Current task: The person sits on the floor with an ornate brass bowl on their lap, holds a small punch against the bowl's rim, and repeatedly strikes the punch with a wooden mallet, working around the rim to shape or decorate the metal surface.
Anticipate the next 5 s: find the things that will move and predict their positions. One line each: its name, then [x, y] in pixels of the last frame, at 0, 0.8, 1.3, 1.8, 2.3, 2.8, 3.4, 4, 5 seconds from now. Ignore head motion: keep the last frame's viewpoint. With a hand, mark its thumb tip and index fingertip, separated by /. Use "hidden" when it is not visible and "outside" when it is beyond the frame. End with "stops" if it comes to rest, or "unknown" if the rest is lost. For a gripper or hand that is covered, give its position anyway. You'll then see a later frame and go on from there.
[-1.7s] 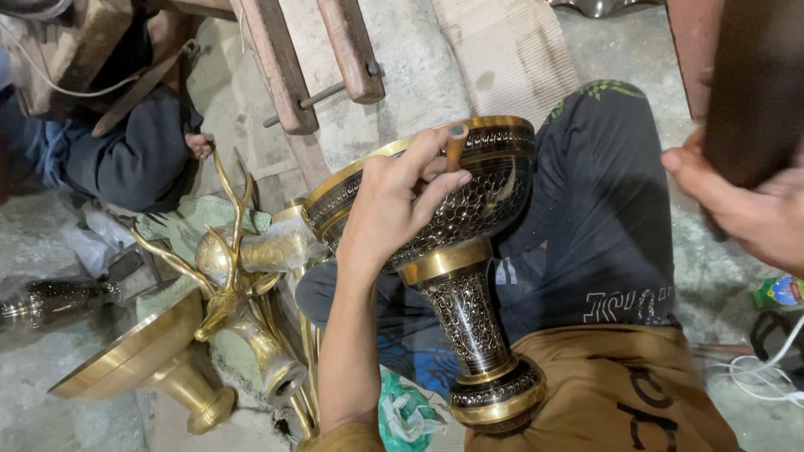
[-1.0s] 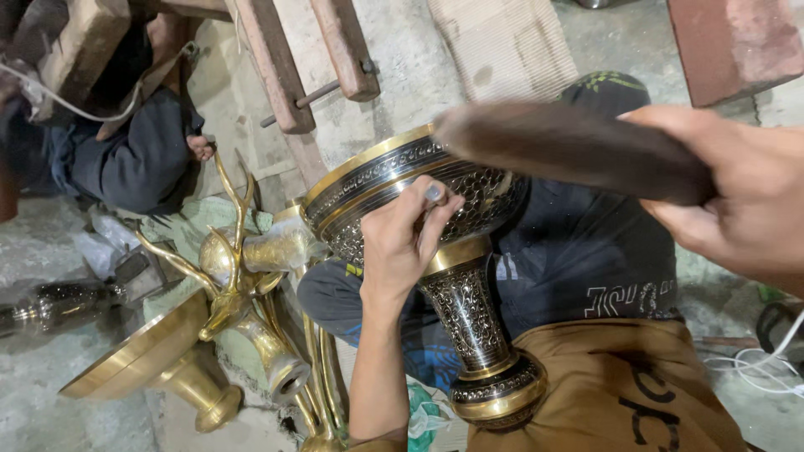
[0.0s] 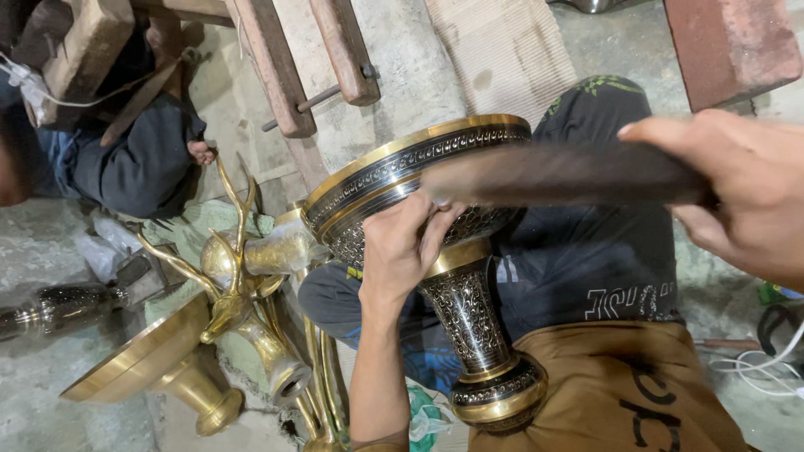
ornate black and gold brass pedestal bowl: [450, 232] [450, 232] [450, 232] [450, 232] [450, 232] [433, 231] [442, 209] [451, 219] [451, 219]
small orange metal punch: [440, 205] [443, 196] [425, 183] [437, 187] [349, 259] [433, 303] [464, 300] [455, 187] [466, 174]
dark wooden mallet stick: [572, 175] [585, 166] [581, 163] [556, 157] [586, 96] [540, 84] [513, 38] [622, 144] [599, 182]
left hand: [457, 208]/[435, 215] [456, 206]/[445, 192] [448, 193]/[427, 167] [456, 197]/[436, 187] [374, 251]/[360, 252] [451, 304]/[440, 294] [481, 296]/[468, 290] [455, 209]/[456, 170] [464, 203]/[472, 160]
right hand: [671, 196]/[630, 133] [667, 190]/[639, 126] [672, 194]/[636, 138] [661, 184]/[616, 125] [596, 169]/[616, 109] [504, 113]/[507, 72] [505, 111]/[536, 61] [607, 225]/[617, 197] [629, 248]/[638, 205]

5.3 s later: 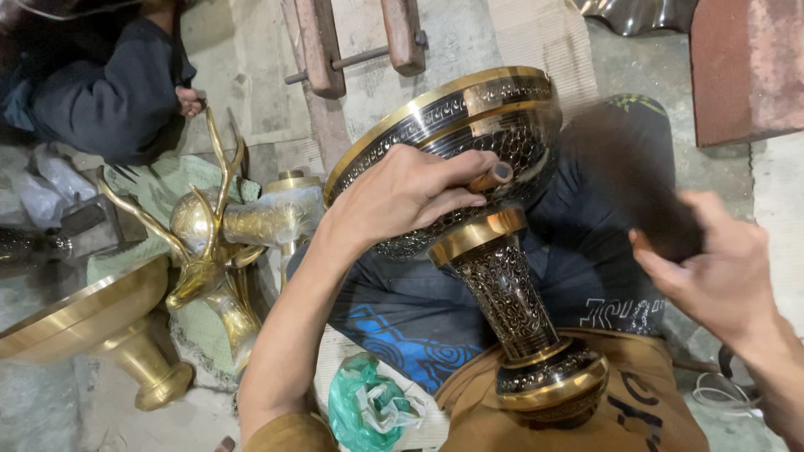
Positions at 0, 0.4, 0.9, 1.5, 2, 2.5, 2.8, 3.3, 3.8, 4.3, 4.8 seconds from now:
small orange metal punch: [491, 178] [492, 173] [485, 176] [501, 170] [497, 176] [489, 181] [501, 191] [476, 182] [469, 183] [470, 182] [475, 178]
dark wooden mallet stick: [634, 186] [618, 188] [602, 191] [635, 184] [608, 203] [604, 191] [706, 191] [700, 147] [566, 178] [555, 170] [568, 167]
left hand: [480, 203]/[490, 163] [481, 202]/[490, 166] [483, 199]/[498, 158] [485, 196]/[500, 158] [484, 198]/[502, 158] [483, 204]/[488, 168] [484, 210]/[498, 180] [477, 206]/[474, 178] [476, 200]/[471, 178] [480, 197]/[474, 176] [478, 200]/[477, 181]
right hand: [633, 240]/[657, 203] [646, 246]/[659, 182] [654, 242]/[666, 184] [649, 241]/[669, 186] [649, 259]/[658, 200] [621, 245]/[643, 194] [617, 245]/[646, 197] [628, 232]/[659, 166] [632, 223]/[633, 148] [626, 207]/[629, 135] [622, 210]/[618, 141]

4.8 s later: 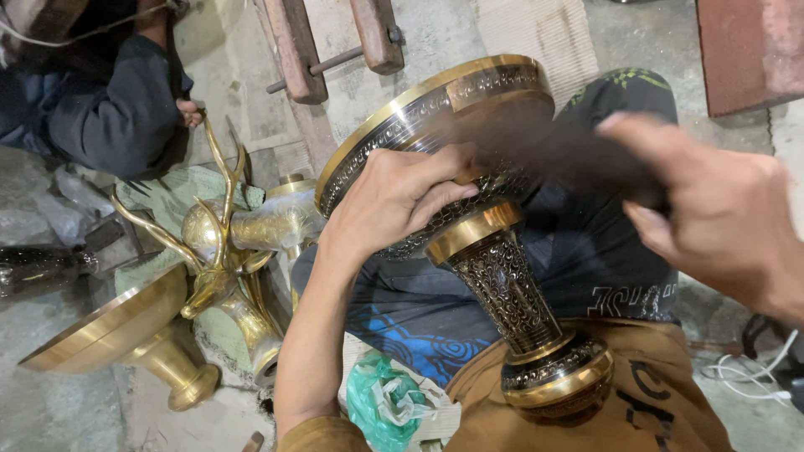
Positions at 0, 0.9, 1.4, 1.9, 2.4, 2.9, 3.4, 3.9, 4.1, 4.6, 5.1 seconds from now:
small orange metal punch: [467, 173] [469, 169] [462, 165] [463, 171] [458, 176] [461, 174] [472, 162] [462, 148] [460, 150] [464, 158] [432, 163]
dark wooden mallet stick: [565, 153] [588, 149] [574, 165] [575, 154] [547, 159] [536, 154] [588, 127] [586, 143] [573, 149] [569, 145] [574, 120]
left hand: [472, 195]/[470, 176] [473, 194]/[471, 163] [475, 189]/[473, 152] [469, 192]/[461, 168] [470, 188]/[464, 161] [473, 187]/[470, 163] [475, 188]/[466, 164] [476, 172]/[465, 138] [471, 177]/[461, 141] [470, 176]/[466, 143] [458, 173]/[445, 164]
right hand: [626, 195]/[615, 124] [638, 201]/[649, 140] [640, 225]/[637, 153] [634, 211]/[635, 132] [632, 204]/[628, 125] [628, 196]/[619, 116] [642, 201]/[633, 125] [657, 196]/[637, 119] [654, 198]/[627, 124] [665, 201]/[646, 126] [654, 175]/[641, 93]

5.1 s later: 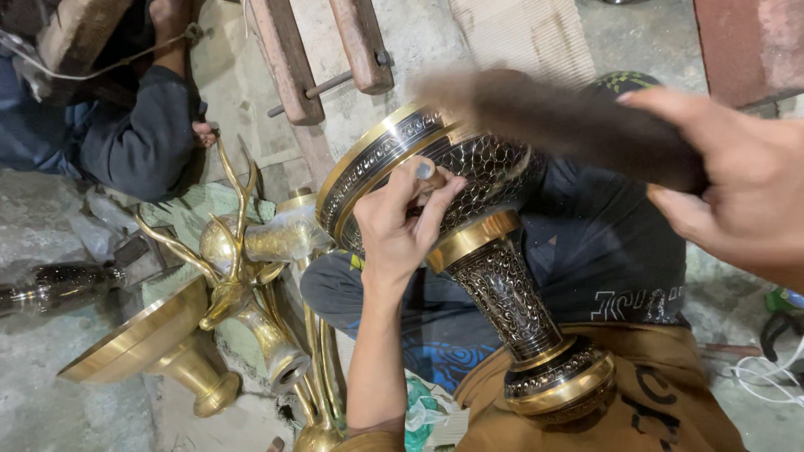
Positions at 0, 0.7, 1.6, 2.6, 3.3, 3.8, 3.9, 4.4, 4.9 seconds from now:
small orange metal punch: [428, 175] [429, 181] [438, 159] [422, 159] [415, 157] [421, 160] [416, 151] [424, 154] [422, 146]
dark wooden mallet stick: [568, 126] [522, 143] [531, 121] [518, 74] [507, 44] [497, 111] [476, 85] [504, 102] [496, 70]
left hand: [455, 183]/[441, 175] [452, 175]/[431, 176] [457, 173]/[439, 167] [450, 167]/[422, 143] [444, 163]/[418, 143] [441, 158]/[423, 155] [444, 157]/[423, 160] [446, 157]/[426, 142] [447, 156]/[427, 147]
right hand: [653, 177]/[633, 96] [627, 161]/[589, 84] [640, 150]/[582, 85] [652, 128]/[590, 64] [656, 102]/[594, 22] [654, 108]/[553, 38] [657, 104]/[556, 38] [651, 99]/[554, 36] [656, 109]/[559, 43]

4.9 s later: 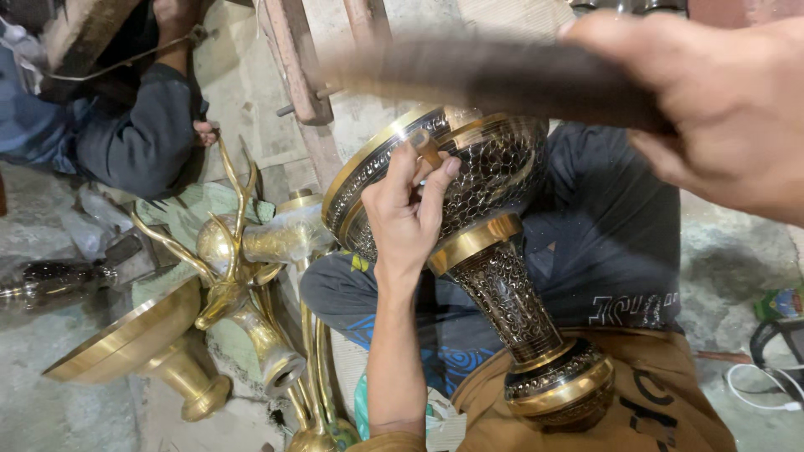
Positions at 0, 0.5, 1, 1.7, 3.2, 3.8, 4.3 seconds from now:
small orange metal punch: [427, 149] [434, 152] [406, 158] [404, 158] [409, 151] [412, 148] [441, 123]
dark wooden mallet stick: [502, 78] [543, 103] [509, 71] [538, 86] [476, 62] [546, 96] [584, 155]
left hand: [451, 160]/[432, 150] [449, 162]/[432, 149] [441, 157]/[418, 154] [439, 156]/[416, 151] [437, 150]/[423, 165] [439, 152]/[423, 145] [456, 151]/[448, 94]
right hand: [654, 120]/[564, 54] [679, 110]/[600, 46] [644, 94]/[577, 23] [672, 76]/[580, 22] [602, 45]/[549, 20] [691, 88]/[609, 32] [604, 220]/[620, 155]

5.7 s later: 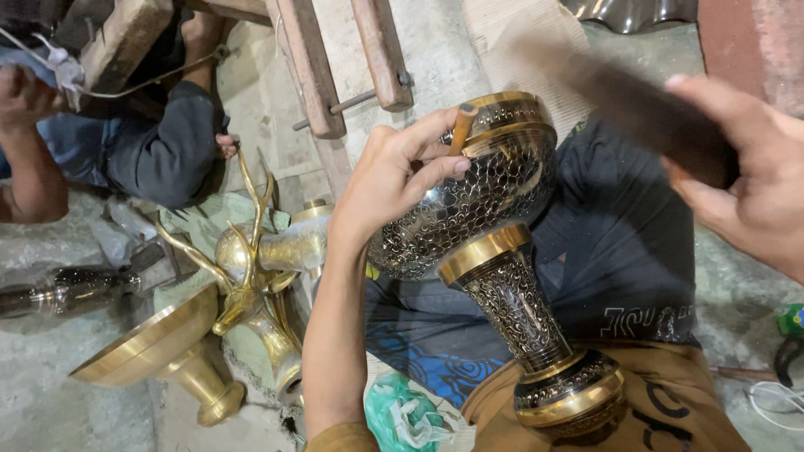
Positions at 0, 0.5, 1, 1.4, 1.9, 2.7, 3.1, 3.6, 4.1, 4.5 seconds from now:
small orange metal punch: [461, 129] [465, 130] [466, 129] [475, 124] [427, 140] [437, 140] [439, 139] [441, 137] [435, 127] [441, 126]
dark wooden mallet stick: [624, 109] [606, 133] [638, 101] [644, 122] [603, 160] [587, 72] [594, 67] [591, 95] [599, 113] [610, 91]
left hand: [467, 161]/[469, 110] [467, 161]/[471, 108] [466, 165]/[473, 111] [472, 161]/[478, 107] [455, 167]/[431, 122] [458, 163]/[438, 124] [458, 162]/[435, 124] [458, 163]/[442, 118] [456, 152]/[434, 108] [458, 154]/[441, 107]
right hand: [671, 170]/[677, 87] [683, 168]/[671, 96] [672, 176]/[655, 112] [662, 176]/[675, 104] [677, 203]/[647, 135] [705, 120]/[641, 54] [714, 121]/[649, 52] [710, 119]/[643, 51] [721, 136]/[645, 74] [721, 114]/[668, 55]

